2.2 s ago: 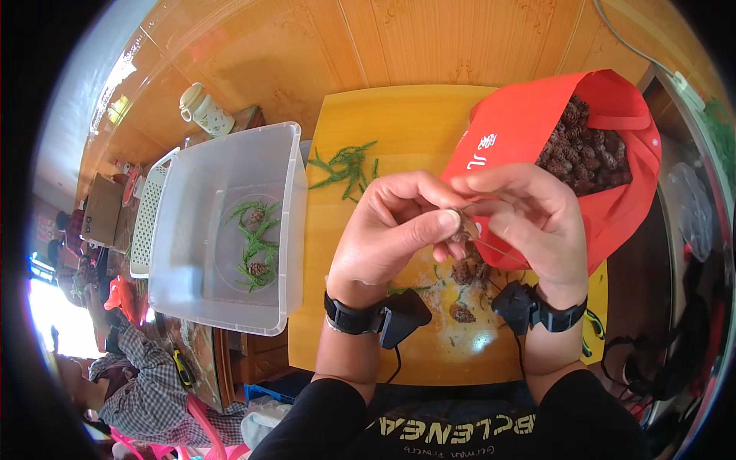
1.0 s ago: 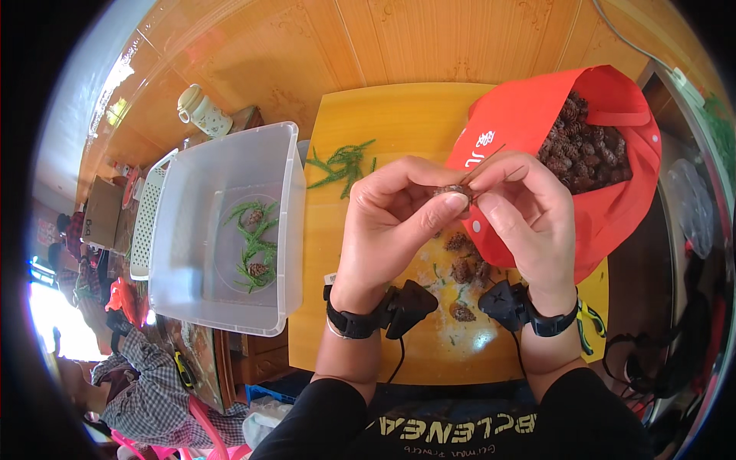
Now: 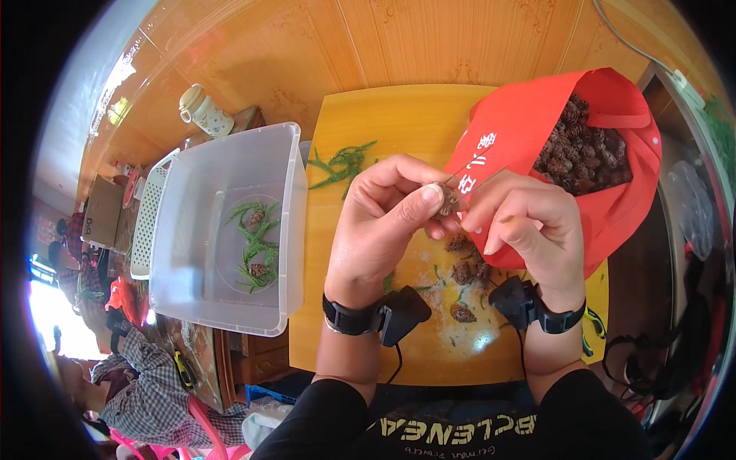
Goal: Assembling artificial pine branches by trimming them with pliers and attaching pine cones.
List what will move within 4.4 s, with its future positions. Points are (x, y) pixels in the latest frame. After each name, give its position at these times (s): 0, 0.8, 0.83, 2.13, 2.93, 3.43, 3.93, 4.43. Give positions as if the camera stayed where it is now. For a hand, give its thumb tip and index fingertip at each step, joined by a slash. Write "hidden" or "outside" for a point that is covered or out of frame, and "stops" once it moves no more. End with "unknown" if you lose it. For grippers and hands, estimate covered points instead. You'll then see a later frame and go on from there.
small brown pine cone with wire: (446, 200) (460, 221) (460, 219) (448, 203) (466, 322) (440, 344) (440, 366) (444, 363)
yellow and black needle-nose pliers: (590, 324) (590, 324) (590, 324) (590, 324) (577, 317) (608, 334) (523, 364) (517, 371)
left hand: (434, 189)/(445, 184) (463, 229)/(465, 210) (463, 230)/(466, 209) (449, 209)/(449, 188) (440, 313)/(471, 287) (424, 344)/(434, 319) (423, 360)/(433, 343) (426, 361)/(432, 343)
right hand: (492, 233)/(494, 221) (477, 229)/(482, 210) (478, 228)/(484, 209) (492, 238)/(513, 203) (579, 341)/(587, 305) (613, 365)/(615, 349) (531, 397)/(528, 371) (525, 394)/(523, 384)

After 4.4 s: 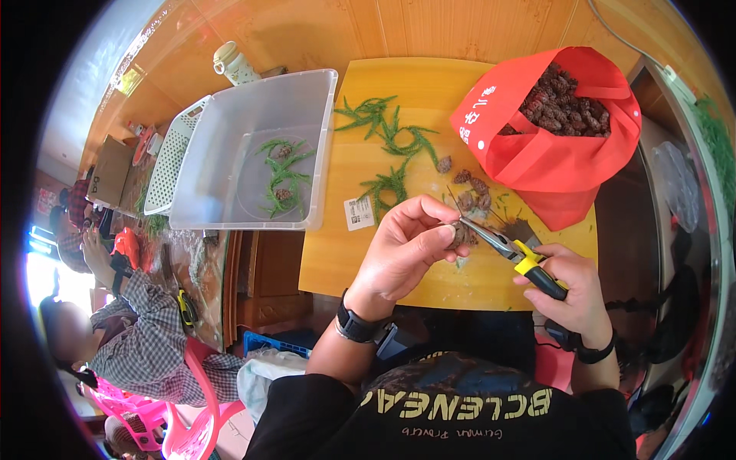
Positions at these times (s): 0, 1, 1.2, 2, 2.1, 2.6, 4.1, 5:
small brown pine cone with wire: (460, 235) (455, 222) (466, 216) (462, 216) (467, 214) (463, 208) (493, 241) (497, 259)
yellow and black needle-nose pliers: (522, 258) (519, 252) (520, 252) (516, 250) (517, 250) (579, 246) (565, 248) (565, 248)
green artificial pine branch ring: (388, 190) (388, 190) (388, 190) (388, 190) (388, 190) (388, 190) (388, 190) (423, 208)
left hand: (445, 231)/(449, 217) (462, 229)/(454, 206) (450, 219)/(459, 207) (462, 223)/(459, 208) (462, 223)/(459, 210) (457, 211)/(454, 197) (492, 257)/(484, 230) (405, 213)/(409, 186)
right hand: (530, 292)/(528, 282) (528, 287)/(532, 282) (530, 286)/(533, 280) (528, 282)/(525, 275) (529, 285)/(527, 276) (590, 273)/(592, 273) (503, 240)/(492, 225) (507, 251)/(494, 244)

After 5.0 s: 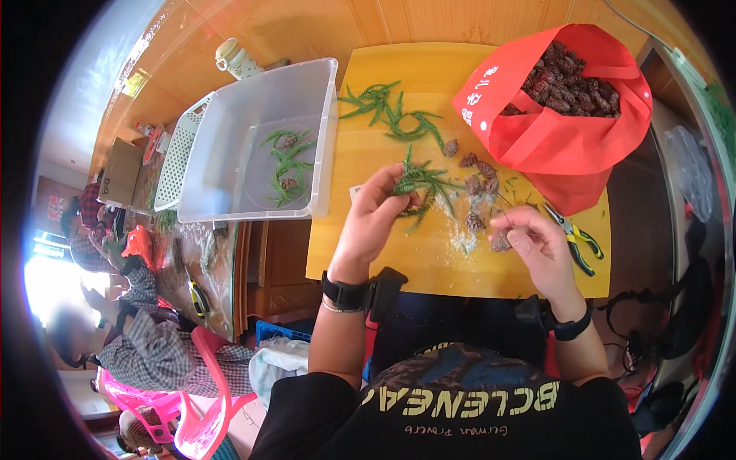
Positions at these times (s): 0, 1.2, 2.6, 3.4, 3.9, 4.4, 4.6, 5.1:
small brown pine cone with wire: (501, 240) (485, 238) (490, 238) (492, 238) (487, 242) (490, 241) (495, 238) (506, 234)
green artificial pine branch ring: (421, 187) (449, 205) (455, 211) (460, 209) (454, 208) (459, 209) (466, 208) (471, 196)
left hand: (407, 195)/(412, 169) (444, 207)/(441, 198) (467, 237)/(468, 203) (460, 212)/(452, 204) (448, 210)/(452, 187) (439, 197)/(439, 183) (445, 204)/(439, 193) (440, 197)/(432, 187)
right hand: (512, 232)/(498, 225) (492, 232)/(480, 223) (496, 229)/(485, 222) (495, 232)/(487, 222) (488, 238)/(478, 227) (493, 238)/(484, 226) (498, 235)/(488, 222) (512, 230)/(505, 220)

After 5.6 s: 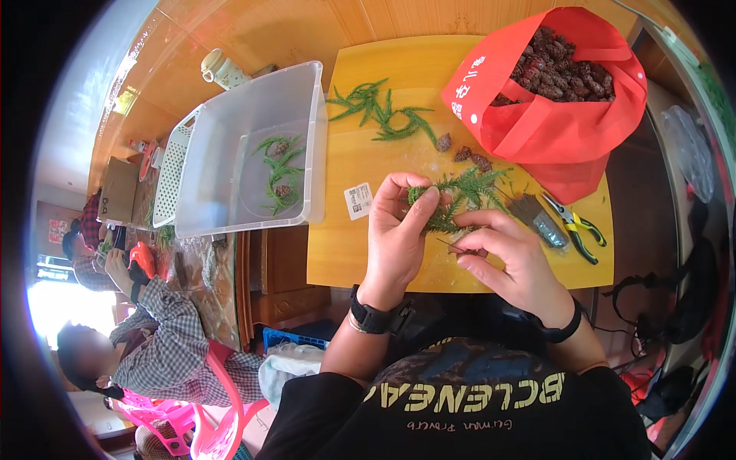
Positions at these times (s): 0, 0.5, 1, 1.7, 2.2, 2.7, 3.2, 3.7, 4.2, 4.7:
small brown pine cone with wire: (473, 253) (478, 250) (490, 246) (498, 241) (500, 240) (494, 246) (490, 252) (500, 245) (497, 241) (486, 250)
green artificial pine branch ring: (451, 201) (449, 202) (453, 204) (461, 200) (463, 201) (466, 199) (473, 203) (470, 204) (462, 206) (449, 204)
left hand: (432, 193)/(425, 182) (421, 189)/(419, 181) (416, 203)/(413, 169) (456, 219)/(434, 162) (453, 213)/(434, 163) (458, 210)/(419, 163) (447, 201)/(449, 204) (449, 206)/(452, 209) (438, 207)/(457, 193) (457, 213)/(446, 200)
right hand: (467, 262)/(464, 248) (481, 243)/(466, 229) (503, 231)/(476, 223) (514, 222)/(484, 215) (521, 219)/(489, 215) (508, 232)/(482, 222) (508, 247)/(481, 231) (510, 238)/(488, 224) (509, 228)/(486, 219) (498, 244)/(478, 229)

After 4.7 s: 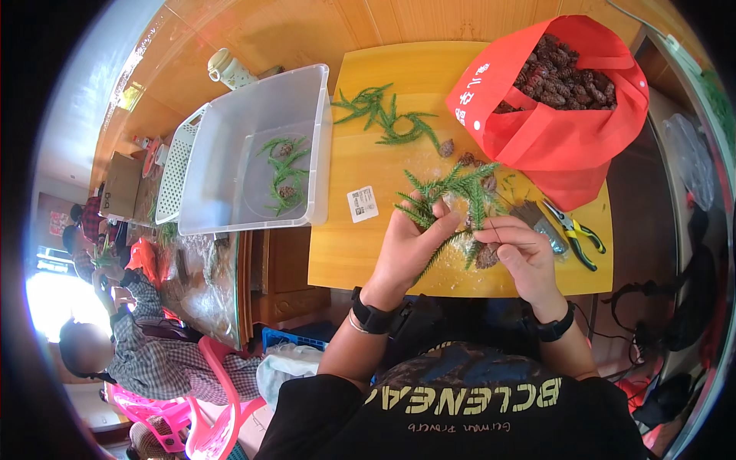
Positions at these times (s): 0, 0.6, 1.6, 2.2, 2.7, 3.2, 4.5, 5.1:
small brown pine cone with wire: (488, 255) (488, 248) (488, 240) (479, 260) (478, 282) (479, 242) (475, 229) (477, 236)
green artificial pine branch ring: (452, 209) (447, 200) (456, 212) (455, 207) (457, 215) (462, 224) (461, 229) (461, 241)
left hand: (460, 219)/(449, 206) (421, 193)/(434, 193) (444, 206)/(448, 207) (445, 200)/(443, 195) (443, 202)/(439, 194) (460, 220)/(458, 207) (462, 223)/(463, 210) (461, 235)/(454, 223)
right hand: (499, 250)/(480, 235) (504, 242)/(483, 231) (498, 233)/(482, 208) (491, 255)/(481, 245) (473, 288)/(471, 279) (482, 244)/(489, 226) (479, 235)/(511, 192) (483, 244)/(497, 214)

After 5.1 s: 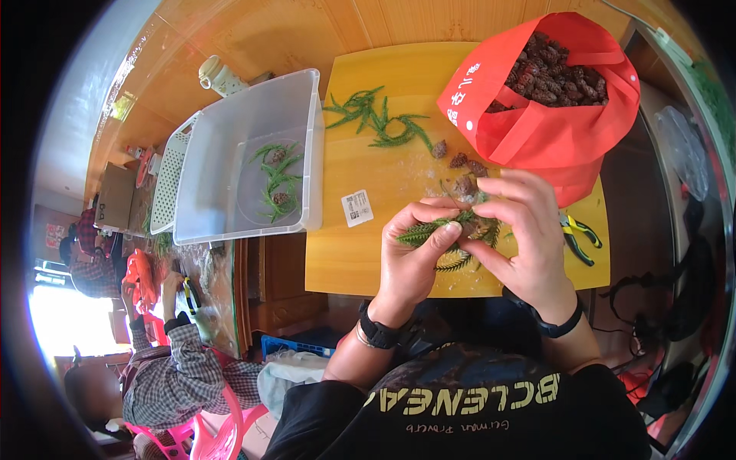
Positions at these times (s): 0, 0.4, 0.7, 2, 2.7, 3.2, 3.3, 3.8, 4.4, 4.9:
green artificial pine branch ring: (455, 235) (459, 236) (460, 237) (463, 240) (466, 240) (470, 240) (470, 240) (473, 241) (474, 260) (475, 261)
left hand: (455, 229)/(448, 217) (449, 227)/(448, 211) (447, 227)/(440, 206) (459, 232)/(454, 223) (462, 228)/(455, 211) (473, 242)/(462, 219) (473, 242)/(464, 219) (472, 244)/(465, 226) (482, 265)/(479, 242) (484, 259)/(477, 243)
right hand: (477, 236)/(489, 205) (469, 238)/(480, 210) (472, 240)/(482, 213) (475, 239)/(488, 198) (476, 241)/(493, 198) (480, 242)/(503, 199) (482, 242)/(505, 198) (491, 239)/(504, 183) (494, 259)/(494, 232) (490, 246)/(502, 235)

